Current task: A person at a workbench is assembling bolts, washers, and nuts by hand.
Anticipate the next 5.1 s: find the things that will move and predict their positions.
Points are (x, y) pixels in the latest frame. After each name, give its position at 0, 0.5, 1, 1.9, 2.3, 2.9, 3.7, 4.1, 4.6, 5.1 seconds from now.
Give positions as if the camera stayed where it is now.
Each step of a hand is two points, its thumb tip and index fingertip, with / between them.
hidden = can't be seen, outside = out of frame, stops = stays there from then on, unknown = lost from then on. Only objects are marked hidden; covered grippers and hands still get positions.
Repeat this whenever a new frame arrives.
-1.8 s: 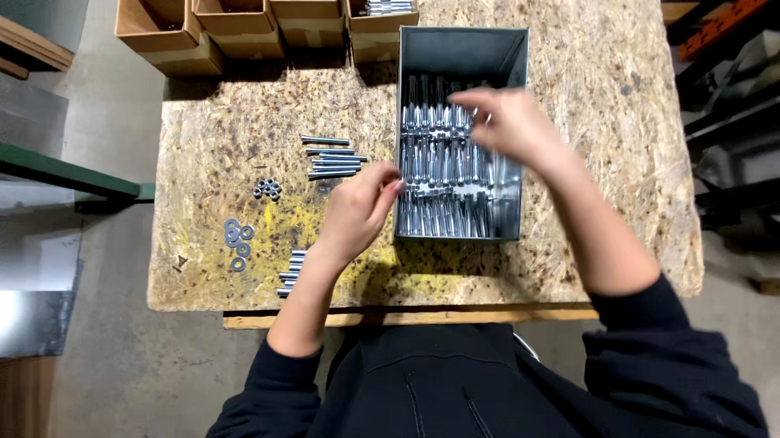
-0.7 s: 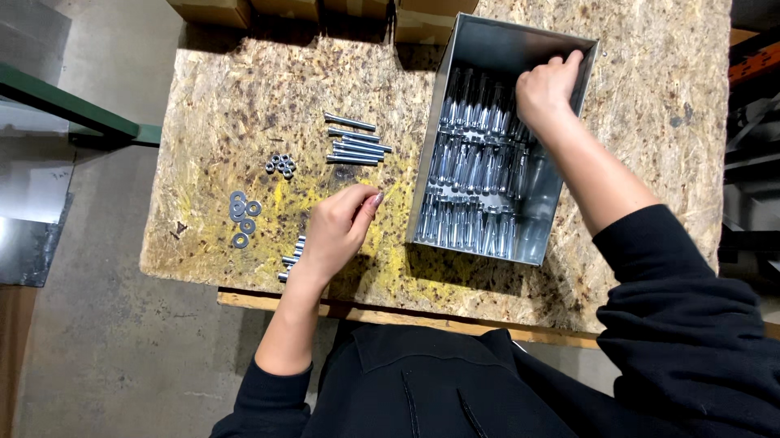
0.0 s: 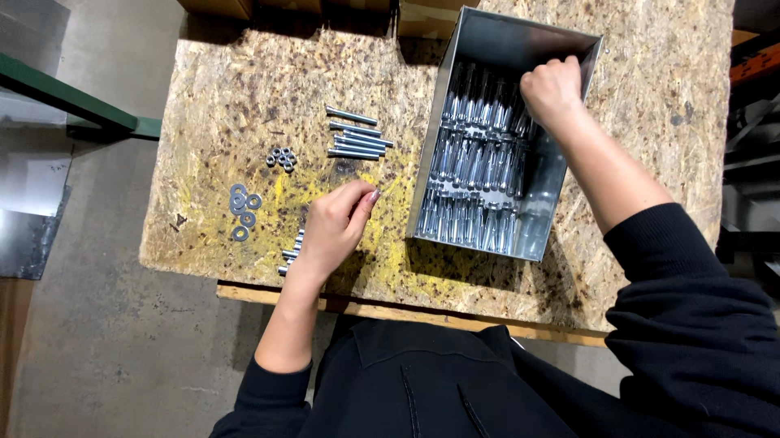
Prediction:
long silver bolt: (351, 116) (351, 116) (351, 116) (352, 120) (353, 108) (338, 203) (357, 234) (358, 225) (346, 222) (325, 213)
silver metal sleeve: (317, 238) (317, 238) (317, 238) (317, 238) (317, 238) (321, 242) (324, 246) (331, 243) (318, 216) (299, 181)
left hand: (373, 195)/(376, 198) (375, 199)/(378, 196) (365, 200)/(371, 196) (333, 119)/(344, 116) (331, 107)/(341, 101) (334, 230)/(340, 214) (327, 230)/(333, 239) (323, 225)/(343, 237) (319, 192)/(327, 183) (281, 180)/(280, 164)
right hand: (534, 89)/(535, 96) (536, 98)/(532, 91) (573, 99)/(552, 62) (365, 236)/(356, 230) (363, 229)/(354, 220) (345, 216)/(342, 205) (370, 245)/(367, 239) (372, 238)/(368, 230) (364, 240)/(364, 226) (348, 228)/(344, 214)

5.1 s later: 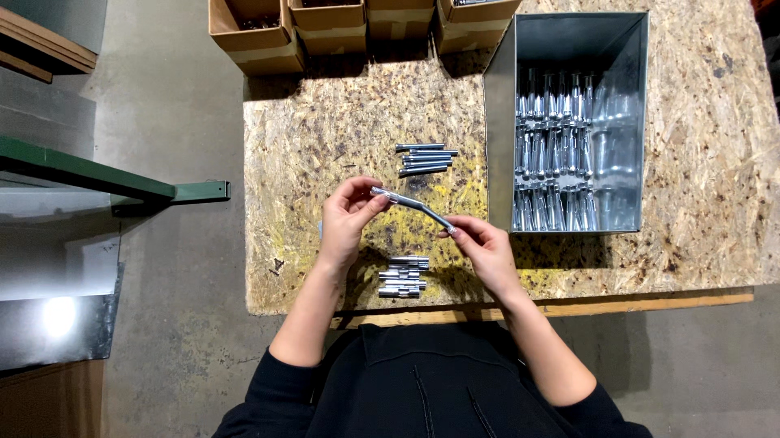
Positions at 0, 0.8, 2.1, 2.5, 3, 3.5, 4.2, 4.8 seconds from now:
long silver bolt: (440, 220) (426, 199) (411, 216) (425, 216) (428, 212) (421, 214) (427, 222) (451, 227)
silver metal sleeve: (396, 198) (423, 199) (411, 216) (424, 216) (425, 210) (417, 214) (421, 222) (444, 225)
flat steel washer: hidden hidden (388, 212) (412, 212) (412, 206) (400, 210) hidden hidden
steel hex nut: (349, 193) (349, 193) (349, 193) (349, 193) (350, 192) (393, 207) (399, 219) (424, 220)
left hand: (385, 200)/(378, 186) (336, 215)/(326, 199) (383, 202)/(383, 197) (415, 226)/(415, 199) (354, 202)/(345, 189) (393, 211)/(392, 204) (402, 224)/(403, 216) (422, 216)/(425, 215)
right hand: (451, 233)/(444, 220) (437, 205)/(427, 194) (417, 225)/(418, 215) (417, 218)/(419, 211) (429, 215)/(432, 207) (422, 220)/(427, 213) (429, 226)/(433, 221) (452, 228)/(456, 223)

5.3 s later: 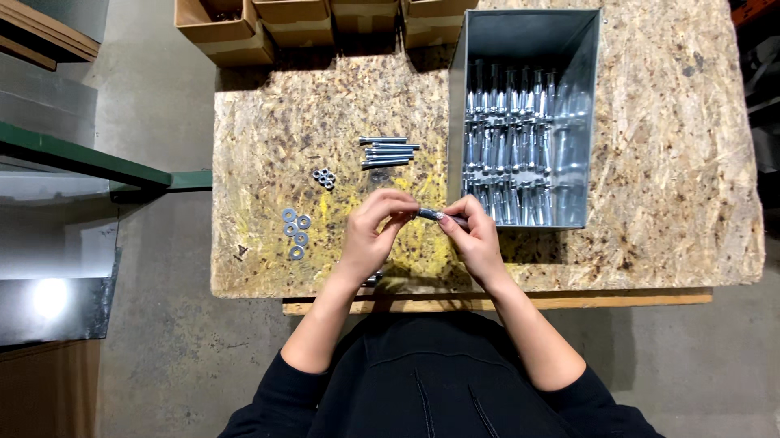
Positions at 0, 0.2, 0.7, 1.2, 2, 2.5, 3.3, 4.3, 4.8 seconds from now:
long silver bolt: (441, 218) (451, 218) (498, 226) (518, 216) (513, 211) (507, 201) (548, 155) stops
silver metal sleeve: (436, 217) (447, 217) (497, 224) (519, 214) (517, 208) (510, 199) hidden (548, 152) (549, 153)
steel hex nut: (416, 211) (427, 210) (482, 218) (503, 208) (503, 198) (490, 190) hidden hidden hidden
left hand: (414, 212)/(420, 206) (426, 204)/(425, 195) (482, 216)/(482, 211) (500, 207)/(500, 199) (499, 198)/(521, 187) (488, 191)/(494, 205) (487, 188)/(489, 184) (441, 195)/(449, 201) (440, 199)/(447, 205)
right hand: (443, 217)/(447, 215) (454, 219)/(458, 216) (502, 227)/(504, 225) (524, 217)/(525, 213) (519, 206)/(513, 211) (520, 204)/(519, 212) (539, 171)/(515, 121) (548, 119)/(550, 119) (553, 136)/(547, 126)

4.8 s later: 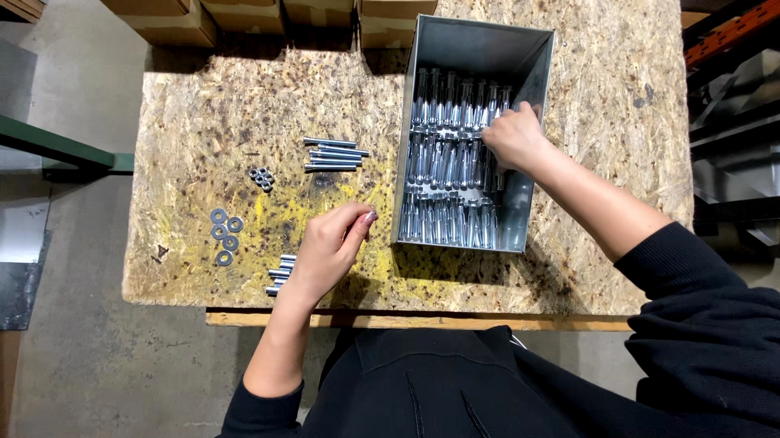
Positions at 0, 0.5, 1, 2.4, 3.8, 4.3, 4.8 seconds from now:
long silver bolt: (331, 162) (331, 162) (331, 162) (339, 195) (308, 213) (288, 205) (316, 211)
silver metal sleeve: (300, 258) (300, 258) (300, 258) (300, 258) (275, 183) (294, 205) (322, 210)
left hand: (368, 214)/(376, 221) (369, 214)/(375, 221) (332, 213)/(342, 210) (335, 215)/(337, 208) (256, 179)/(259, 168) (278, 211)/(272, 195) (218, 227)/(213, 207)
right hand: (503, 154)/(498, 143) (501, 151)/(497, 140) (513, 130)/(511, 94) (334, 197)/(326, 187) (325, 224)/(318, 207) (315, 219)/(308, 198) (332, 217)/(331, 208)

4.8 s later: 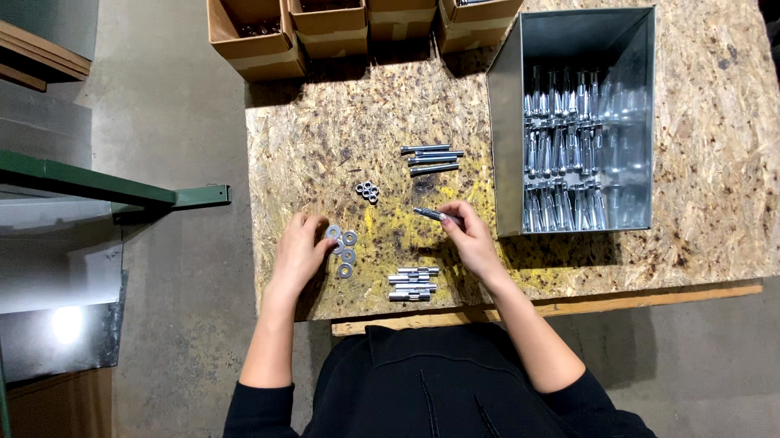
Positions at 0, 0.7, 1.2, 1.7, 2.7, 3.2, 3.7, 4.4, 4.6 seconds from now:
long silver bolt: (436, 217) (419, 228) (419, 228) (432, 224) (433, 228) stops
silver metal sleeve: (434, 215) (417, 228) (417, 228) (429, 222) (428, 227) stops
flat steel washer: (333, 231) (338, 229) (394, 220) (415, 218) hidden hidden hidden hidden hidden
steel hex nut: (373, 198) (373, 198) (373, 198) (372, 199) (408, 223) (407, 228) (413, 225) stops
left hand: (332, 244)/(325, 226) (343, 236)/(334, 226) (389, 225)/(385, 221) (373, 209)/(371, 195) (413, 222)/(406, 218) (406, 214)/(405, 239) (417, 227)/(418, 218) (410, 225)/(412, 224) (407, 223)/(410, 213)
right hand: (444, 221)/(441, 212) (425, 234)/(421, 225) (420, 236)/(421, 226) (433, 229)/(432, 221) (432, 232)/(432, 224) (433, 235)/(433, 229) stops

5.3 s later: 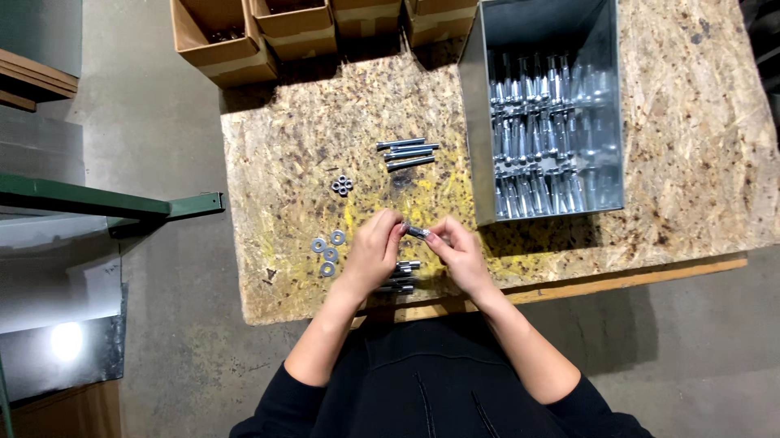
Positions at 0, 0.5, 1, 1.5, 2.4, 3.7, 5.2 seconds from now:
long silver bolt: (424, 235) (575, 242) (598, 173) (600, 182) (612, 185) hidden hidden
silver metal sleeve: (419, 232) (570, 234) (598, 170) (600, 179) (611, 183) hidden hidden
steel hex nut: (403, 227) (530, 211) hidden hidden hidden hidden hidden
long silver bolt: (411, 163) (411, 163) (411, 163) (411, 163) (411, 163) (411, 163) (439, 216)
silver metal sleeve: (400, 263) (400, 263) (400, 263) (400, 263) (400, 263) (400, 263) (402, 239)
left hand: (402, 225)/(404, 229) (525, 226)/(521, 219) (559, 173)/(560, 168) (546, 177)/(548, 177) (546, 163)/(569, 146) (329, 274)/(325, 259) (394, 246)/(391, 236)
right hand: (429, 235)/(428, 235) (536, 255)/(513, 201) (573, 162)/(572, 155) (560, 155)/(567, 156) (573, 138)/(572, 142) (425, 212)/(423, 199) (451, 204)/(452, 193)

